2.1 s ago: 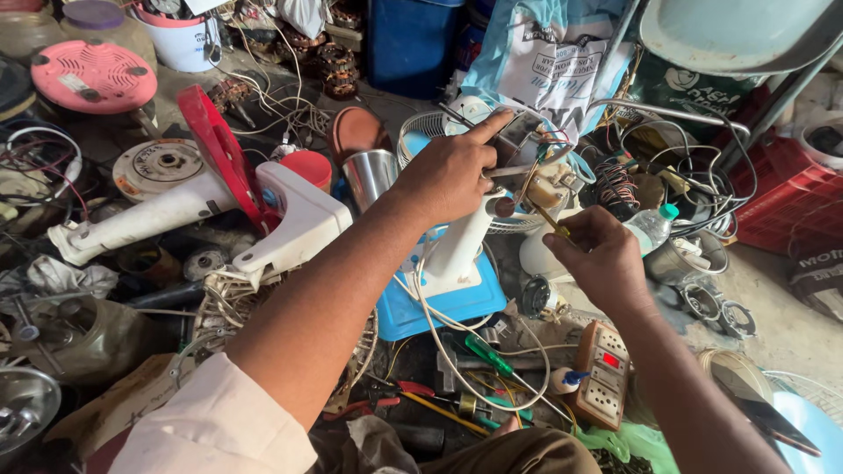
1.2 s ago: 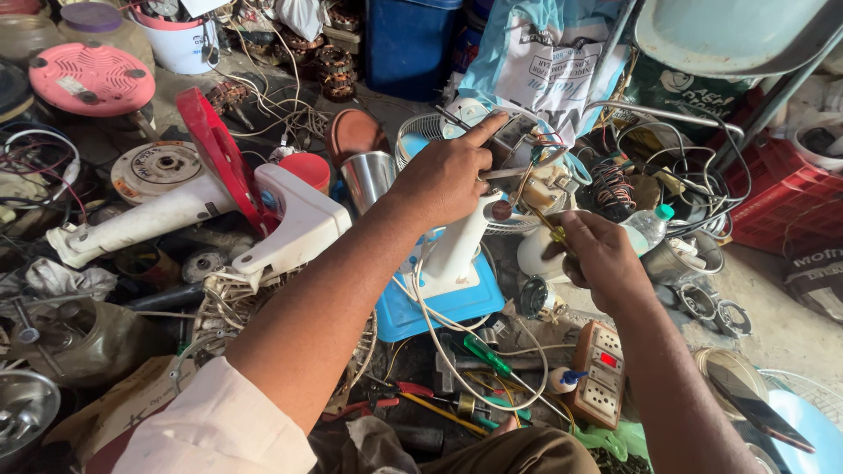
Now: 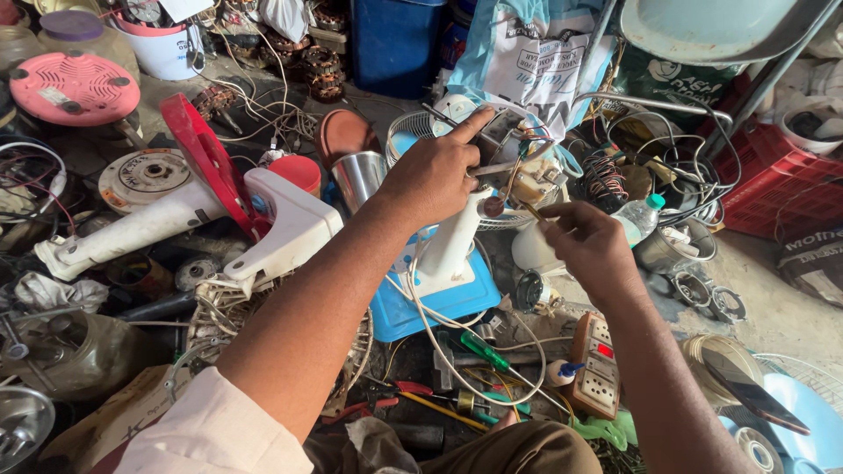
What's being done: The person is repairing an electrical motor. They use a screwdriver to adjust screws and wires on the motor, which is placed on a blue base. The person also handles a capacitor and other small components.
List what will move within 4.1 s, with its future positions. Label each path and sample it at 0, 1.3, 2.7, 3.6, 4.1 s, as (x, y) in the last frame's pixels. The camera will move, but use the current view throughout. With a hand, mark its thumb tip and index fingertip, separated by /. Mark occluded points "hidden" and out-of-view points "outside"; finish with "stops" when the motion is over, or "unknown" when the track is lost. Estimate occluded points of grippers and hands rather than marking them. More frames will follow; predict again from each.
table fan with exposed motor and blue base: (508, 145) (500, 159) (479, 185) (569, 340) (639, 339)
yellow-handled screwdriver: (541, 219) (477, 273) (533, 363) hidden hidden
left hand: (472, 183)/(462, 178) (463, 203)/(455, 197) (436, 233)/(429, 223) (526, 369)/(531, 365) (602, 374)/(605, 368)
right hand: (547, 219)/(542, 219) (509, 214)/(497, 222) (485, 348)/(503, 362) outside outside

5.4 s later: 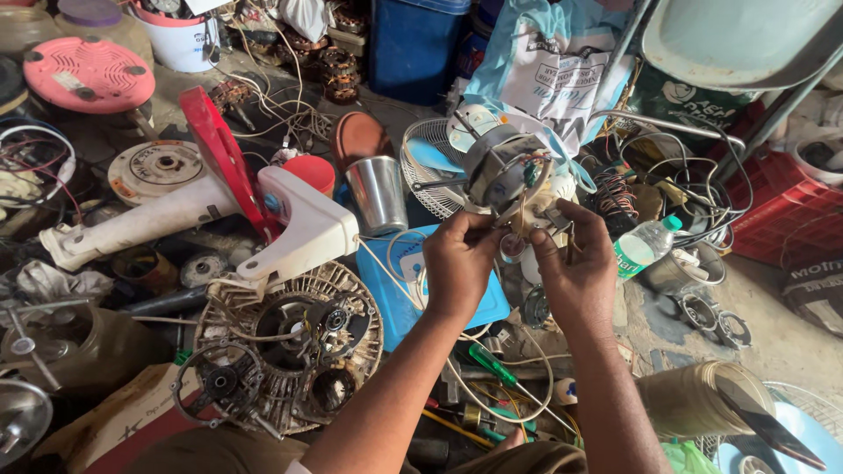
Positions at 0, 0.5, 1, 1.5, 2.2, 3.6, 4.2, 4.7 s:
table fan with exposed motor and blue base: (507, 171) (501, 171) (491, 176) (484, 170) (482, 176) (476, 169) (468, 164) (468, 160)
yellow-handled screwdriver: hidden hidden hidden hidden hidden (516, 269) (505, 262) (500, 252)
left hand: (501, 227)/(493, 220) (494, 230)/(478, 217) (480, 238)/(469, 221) (482, 228)/(469, 213) (481, 232)/(464, 225) (467, 237)/(478, 171) (462, 234)/(469, 164) (455, 232)/(466, 164)
right hand: (536, 234)/(560, 205) (526, 236)/(550, 210) (517, 239)/(543, 210) (511, 231)/(535, 204) (510, 237)/(535, 212) (520, 287)/(528, 276) (496, 268)/(508, 258) (497, 253)/(498, 243)

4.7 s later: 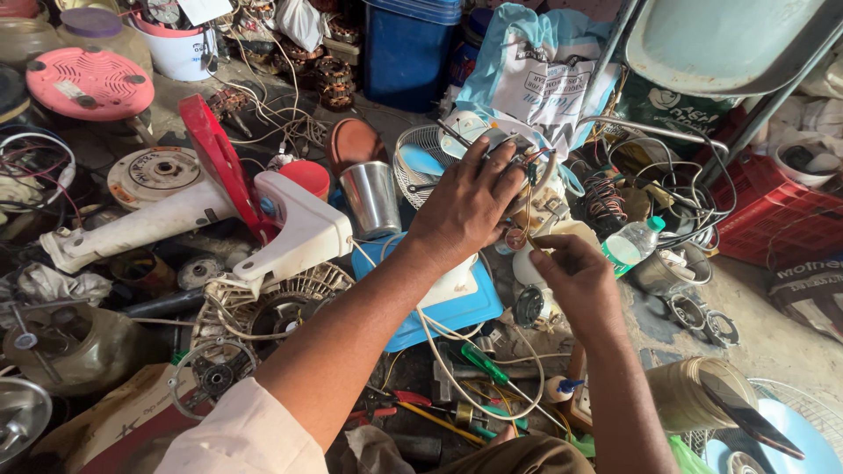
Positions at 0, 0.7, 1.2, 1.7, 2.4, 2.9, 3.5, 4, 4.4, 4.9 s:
table fan with exposed motor and blue base: (514, 166) (511, 166) (509, 165) (501, 158) (496, 160) (495, 153) (496, 161) (502, 169) (507, 172) (511, 173)
yellow-handled screwdriver: (540, 250) (540, 252) (535, 253) (523, 237) (522, 249) (517, 234) (514, 245) (516, 248) (527, 258) (526, 253)
left hand: (498, 232)/(514, 169) (499, 229)/(512, 166) (493, 211)/(509, 163) (493, 222)/(503, 161) (488, 221)/(494, 164) (501, 203)/(486, 183) (488, 201)/(487, 168) (494, 205)/(485, 187) (496, 207)/(486, 192) (504, 208)/(491, 197)
right hand: (539, 251)/(538, 242) (543, 245)/(537, 241) (538, 242)/(530, 245) (527, 237)/(525, 237) (524, 238)/(519, 241) (512, 242)/(522, 237) (517, 241)/(512, 249) (512, 252)/(514, 258) (518, 254)/(531, 262) (521, 258)/(532, 265)

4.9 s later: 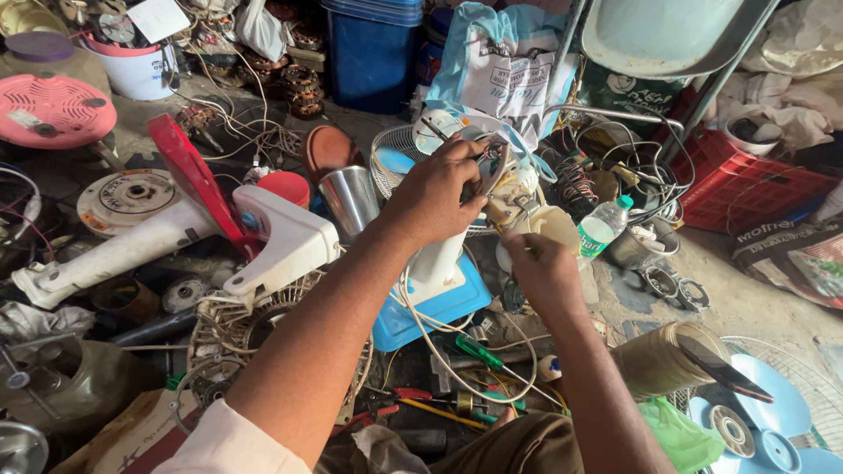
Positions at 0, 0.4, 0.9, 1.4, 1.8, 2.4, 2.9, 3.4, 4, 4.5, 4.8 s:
table fan with exposed motor and blue base: (486, 166) (487, 164) (490, 159) (488, 162) (490, 149) (491, 160) (486, 163) (489, 163) (478, 160) (471, 161) (473, 167)
yellow-handled screwdriver: (507, 240) (506, 240) (515, 242) (513, 236) (506, 221) (507, 229) (504, 238) (510, 245) (502, 236) (528, 192) (529, 198)
left hand: (483, 199)/(470, 190) (484, 200)/(472, 191) (486, 199)/(475, 187) (475, 215)/(487, 158) (477, 199)/(488, 146) (479, 209)/(489, 154) (475, 211)/(483, 161) (476, 209)/(486, 160) (476, 214)/(475, 153) (465, 217)/(455, 191) (470, 217)/(458, 199)
right hand: (503, 244)/(514, 250) (503, 241)/(514, 251) (520, 228)/(511, 245) (506, 238)/(516, 236) (510, 220)/(507, 234) (510, 231)/(508, 236) (504, 234)/(502, 239) (516, 228)/(508, 240) (506, 248)/(507, 244) (479, 210)/(502, 190) (485, 219)/(513, 187)

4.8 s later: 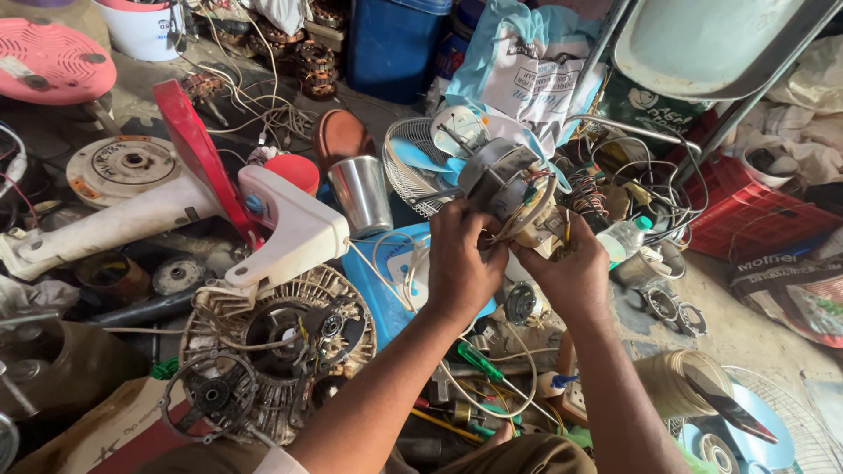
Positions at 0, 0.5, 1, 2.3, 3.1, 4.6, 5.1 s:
table fan with exposed motor and blue base: (510, 188) (513, 188) (525, 191) (551, 196) (530, 189) (510, 180) (517, 185)
yellow-handled screwdriver: (566, 229) (569, 231) (572, 236) (574, 277) (570, 253) (546, 225) (554, 231)
left hand: (501, 244)/(493, 224) (512, 245)/(499, 237) (518, 246)/(511, 235) (529, 239)/(551, 194) (508, 220)/(536, 172) (498, 216)/(537, 155) (506, 199)/(538, 160)
right hand: (516, 246)/(549, 214) (521, 245)/(558, 207) (533, 242)/(574, 210) (573, 288)/(573, 266) (557, 259)/(563, 234) (552, 229)/(562, 233) (558, 229)/(564, 244)

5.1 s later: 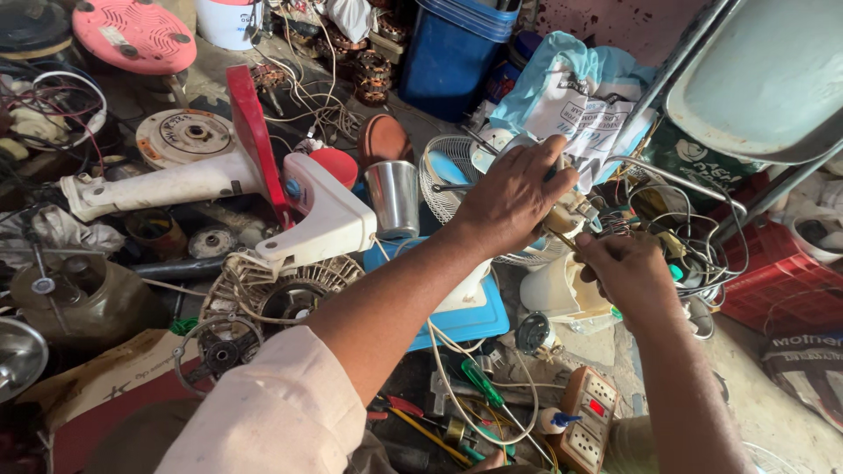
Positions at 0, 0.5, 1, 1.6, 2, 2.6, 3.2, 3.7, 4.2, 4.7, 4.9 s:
table fan with exposed motor and blue base: (543, 192) (545, 192) (532, 191) (532, 219) (534, 221) (539, 225) (533, 218) (514, 207) (489, 188) (477, 176) (478, 171)
yellow-handled screwdriver: (573, 246) (564, 245) (549, 247) (549, 298) (546, 304) (537, 292) (547, 300) (534, 278) (526, 270) (520, 264) (522, 263)
left hand: (530, 206)/(567, 170) (532, 231)/(577, 168) (521, 234)/(559, 167) (520, 265)/(560, 206) (517, 271)/(558, 210) (522, 278)/(567, 212) (517, 274)/(525, 176) (506, 260)/(508, 174) (478, 247)/(480, 161) (453, 218)/(469, 159) (463, 219)/(449, 175)
right hand: (577, 244)/(581, 261) (566, 249)/(568, 262) (554, 244)/(554, 255) (547, 278)/(537, 280) (549, 282)/(538, 293) (540, 299)/(537, 310) (551, 283)/(544, 311) (542, 283)/(535, 286) (532, 278)/(529, 275) (526, 274)/(527, 272) (525, 273)/(528, 270)

